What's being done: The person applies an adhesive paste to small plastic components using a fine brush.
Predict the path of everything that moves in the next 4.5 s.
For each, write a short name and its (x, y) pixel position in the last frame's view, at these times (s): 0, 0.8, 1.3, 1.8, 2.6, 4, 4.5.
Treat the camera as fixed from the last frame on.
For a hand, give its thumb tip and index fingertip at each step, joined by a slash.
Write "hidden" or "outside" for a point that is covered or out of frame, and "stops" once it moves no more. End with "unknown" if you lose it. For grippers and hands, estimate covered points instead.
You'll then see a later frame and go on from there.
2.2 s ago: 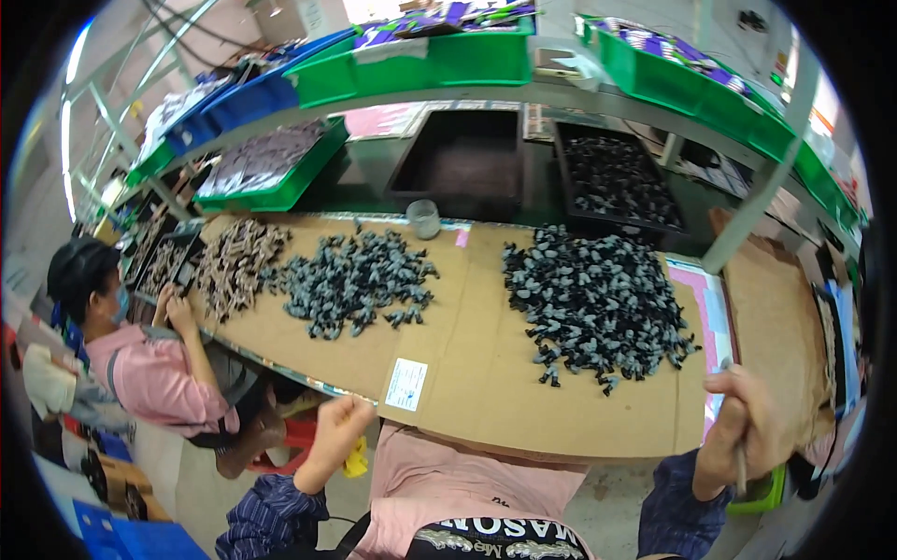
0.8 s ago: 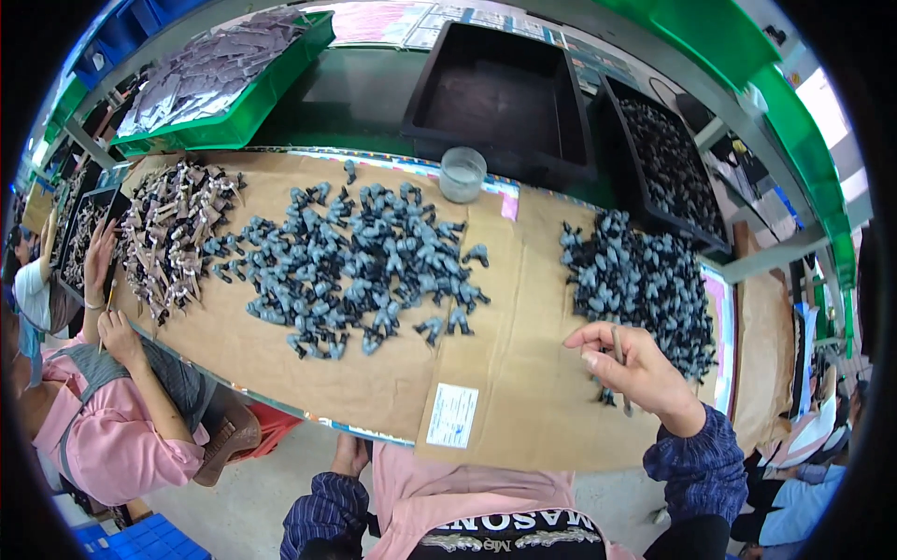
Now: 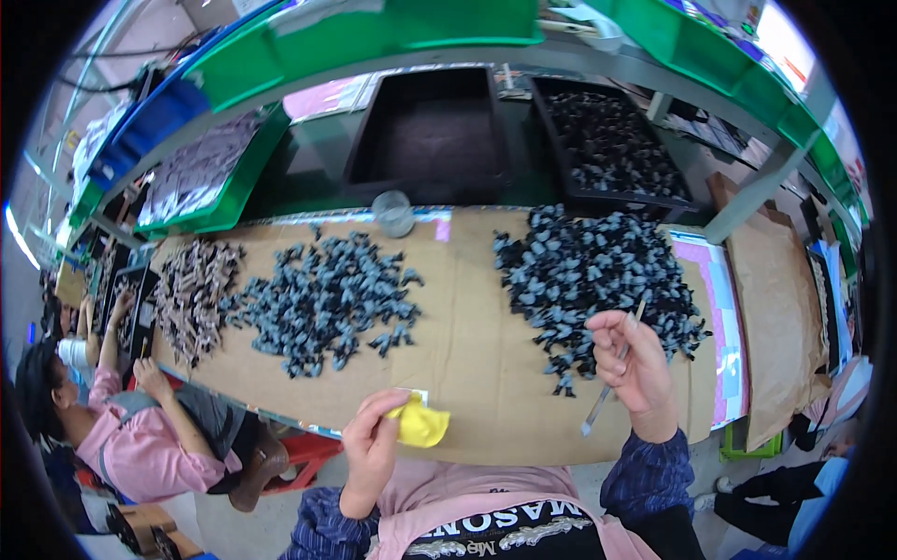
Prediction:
fine grey-handled brush: (617, 367) (660, 410) (682, 403) (254, 520) (673, 443) (499, 386) (488, 406)
yellow cloth: (419, 423) (542, 190) (527, 193) stops
grey and black plastic figure legs: hidden hidden hidden (493, 264) (480, 323) (441, 347) (442, 353)
left hand: (393, 417)/(401, 394) (525, 187)/(530, 177) (512, 219)/(510, 211) (487, 250)/(490, 253) (479, 333)/(468, 319) (442, 360)/(433, 348) (432, 350)/(428, 361)
right hand: (630, 314)/(593, 324) (696, 371)/(668, 371) (674, 385)/(661, 363) outside/(455, 492) (716, 374)/(684, 398) (511, 394)/(507, 386) (497, 416)/(494, 409)

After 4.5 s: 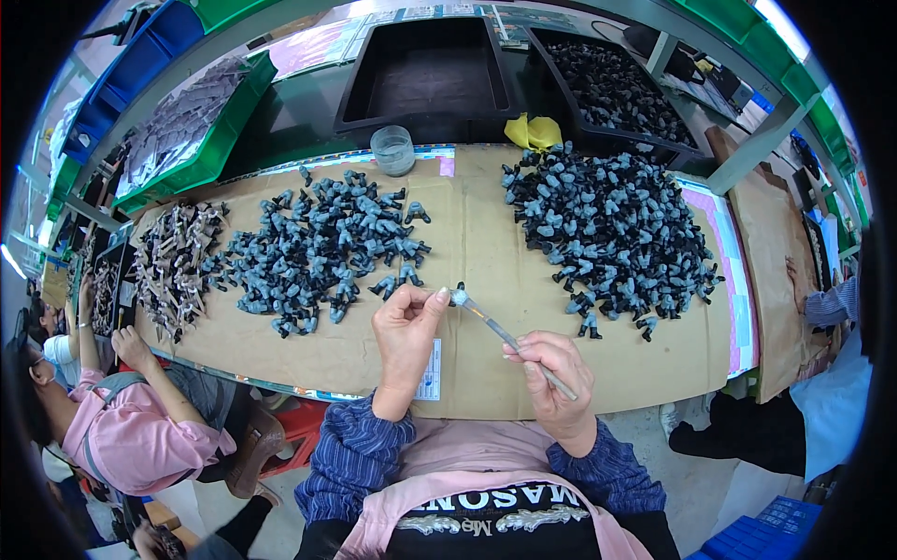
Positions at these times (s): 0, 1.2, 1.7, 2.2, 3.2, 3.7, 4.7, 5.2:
fine grey-handled brush: (516, 347) (516, 339) (514, 347) (657, 327) (565, 331) (577, 325) (568, 337) (628, 325)
grey and black plastic figure legs: (454, 295) (434, 309) (380, 285) hidden hidden hidden hidden hidden
grey and black plastic figure legs: hidden hidden hidden (572, 302) (490, 276) (484, 281) (397, 261) hidden
left hand: (443, 292)/(438, 305) (429, 326)/(427, 309) (378, 300)/(376, 288) (563, 313)/(563, 301) (483, 277)/(483, 282) (478, 280)/(476, 286) (391, 269)/(399, 250) (540, 235)/(535, 224)
right hand: (527, 359)/(523, 350) (526, 351)/(525, 342) (526, 358)/(523, 349) (686, 354)/(682, 340) (580, 343)/(579, 334) (588, 338)/(588, 326) (587, 344)/(579, 336) (656, 339)/(648, 331)

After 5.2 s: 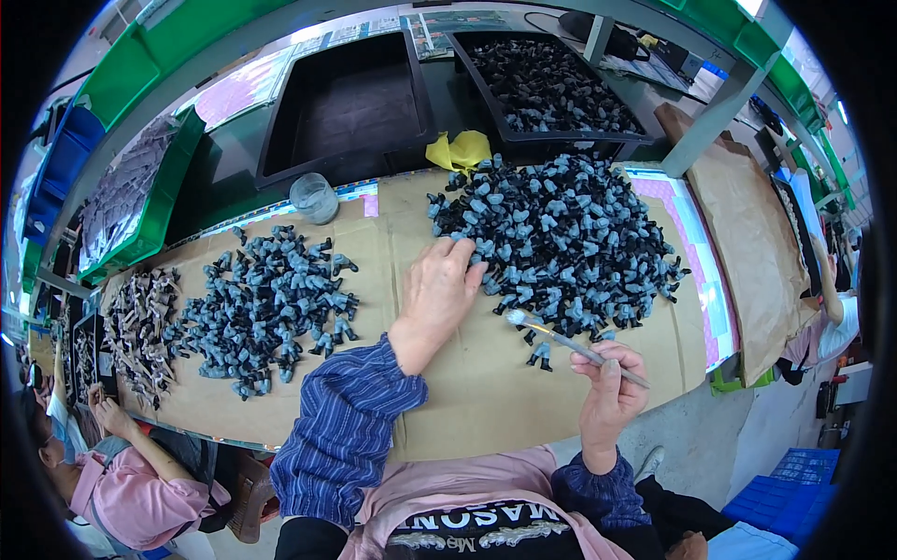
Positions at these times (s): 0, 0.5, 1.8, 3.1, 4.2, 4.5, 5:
fine grey-handled brush: (579, 349) (502, 337) (486, 355) (510, 336) (471, 375) (464, 376) (482, 353)
grey and black plastic figure legs: (474, 255) (422, 305) (400, 314) hidden hidden hidden hidden
grey and black plastic figure legs: hidden hidden hidden (421, 312) (395, 307) (389, 309) (397, 326)
left hand: (475, 264)/(467, 254) (415, 304)/(411, 307) (392, 331)/(390, 321) (418, 323)/(412, 303) (384, 305)/(381, 320) (380, 309)/(374, 320) (389, 345)/(391, 333)
right hand: (612, 360)/(603, 352) (522, 352)/(522, 340) (507, 365)/(504, 354) (530, 349)/(527, 335) (482, 383)/(484, 376) (475, 387)/(478, 379) (494, 364)/(495, 356)

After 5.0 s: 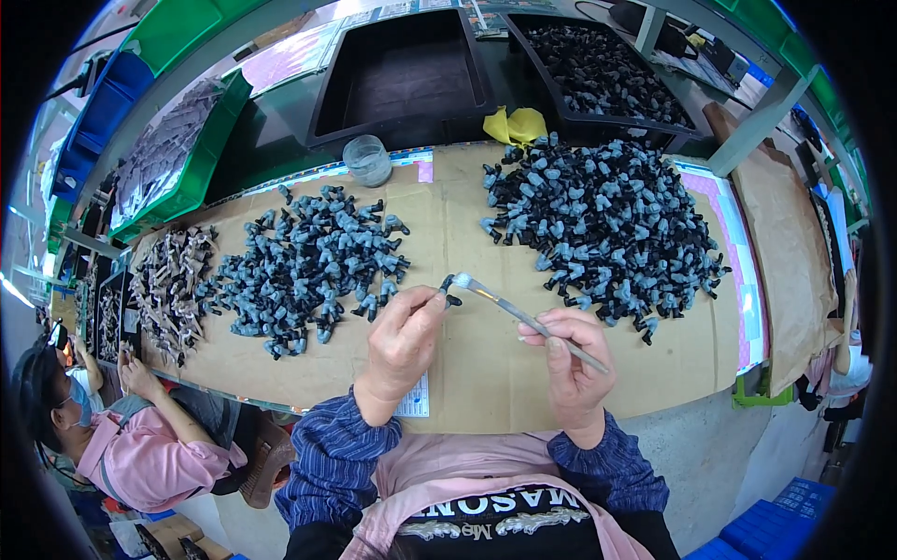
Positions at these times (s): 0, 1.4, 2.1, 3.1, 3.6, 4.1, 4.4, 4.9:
fine grey-handled brush: (534, 323) (562, 324) (525, 338) (538, 333) (598, 316) (571, 308) (540, 306) (547, 307)
grey and black plastic figure legs: hidden (470, 293) (445, 278) (348, 328) hidden hidden hidden hidden
grey and black plastic figure legs: hidden hidden hidden hidden hidden (479, 267) (469, 275) (453, 269)
left hand: (436, 310)/(441, 297) (467, 302)/(459, 289) (443, 281)/(439, 285) (353, 333)/(346, 322) (458, 257)/(463, 242) (472, 271)/(471, 255) (464, 283)/(459, 267) (449, 272)/(447, 271)
right hand: (545, 336)/(547, 327) (589, 343)/(586, 329) (539, 350)/(538, 343) (557, 346)/(553, 337) (623, 334)/(618, 323) (591, 325)/(590, 314) (548, 319)/(552, 310) unknown

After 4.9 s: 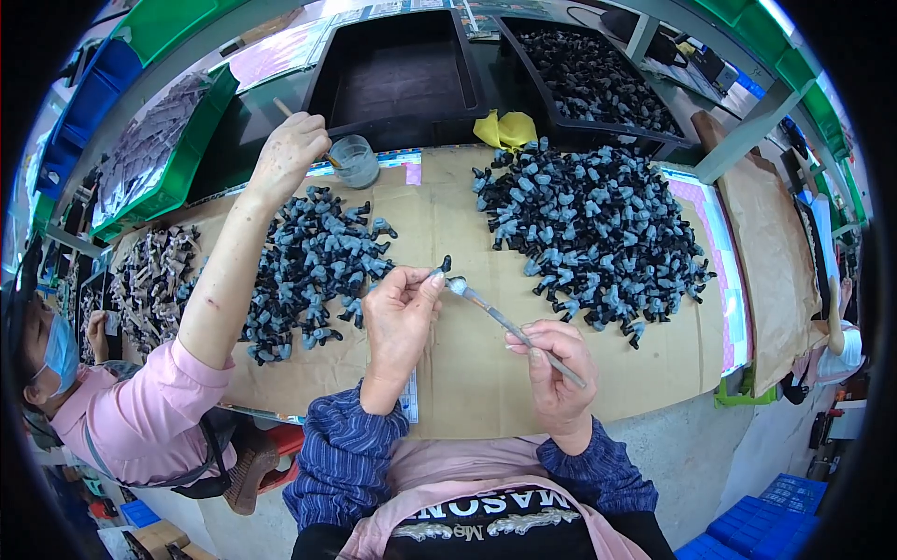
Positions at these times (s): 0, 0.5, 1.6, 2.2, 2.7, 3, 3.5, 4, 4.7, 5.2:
fine grey-handled brush: (538, 313) (545, 315) (603, 321) (539, 304) (517, 325) (509, 337) (505, 349) (541, 336) (591, 328) (603, 321)
grey and black plastic figure legs: (442, 273) (458, 298) hidden hidden hidden hidden hidden hidden hidden hidden
grey and black plastic figure legs: hidden hidden (493, 197) (449, 287) (430, 278) (438, 284) (413, 285) (295, 317) hidden hidden
left hand: (437, 276)/(435, 276) (439, 313)/(445, 304) (490, 227)/(502, 212) (443, 298)/(440, 285) (428, 289)/(419, 282) (427, 286)/(418, 292) (396, 275)/(396, 292) (296, 322)/(296, 310) (447, 259)/(450, 249) (504, 264)/(501, 251)

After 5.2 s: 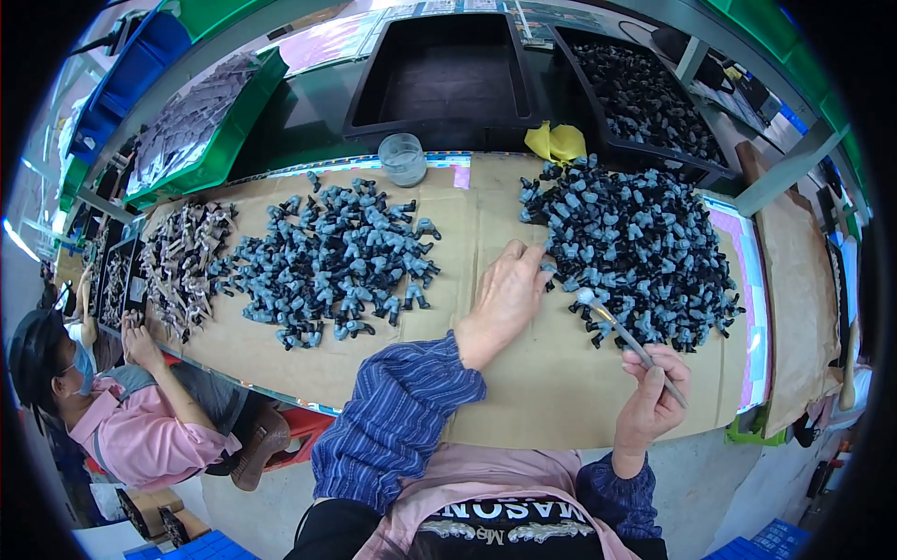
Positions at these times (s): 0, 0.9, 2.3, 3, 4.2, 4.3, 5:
fine grey-handled brush: (634, 346) (578, 333) (551, 341) (611, 342) (558, 332) (559, 333) (550, 337)
grey and black plastic figure legs: (547, 267) (498, 299) (477, 308) hidden hidden hidden hidden
left hand: (543, 277)/(540, 264) (496, 309)/(492, 300) (459, 330)/(470, 321) (482, 239)/(487, 226) (481, 277)/(481, 278) (480, 276)/(480, 278) (459, 282)/(457, 285)
right hand: (660, 369)/(657, 355) (593, 347)/(591, 334) (566, 348)/(562, 338) (636, 352)/(628, 346) (569, 345)/(571, 339) (570, 346)/(571, 338) (561, 352)/(566, 345)

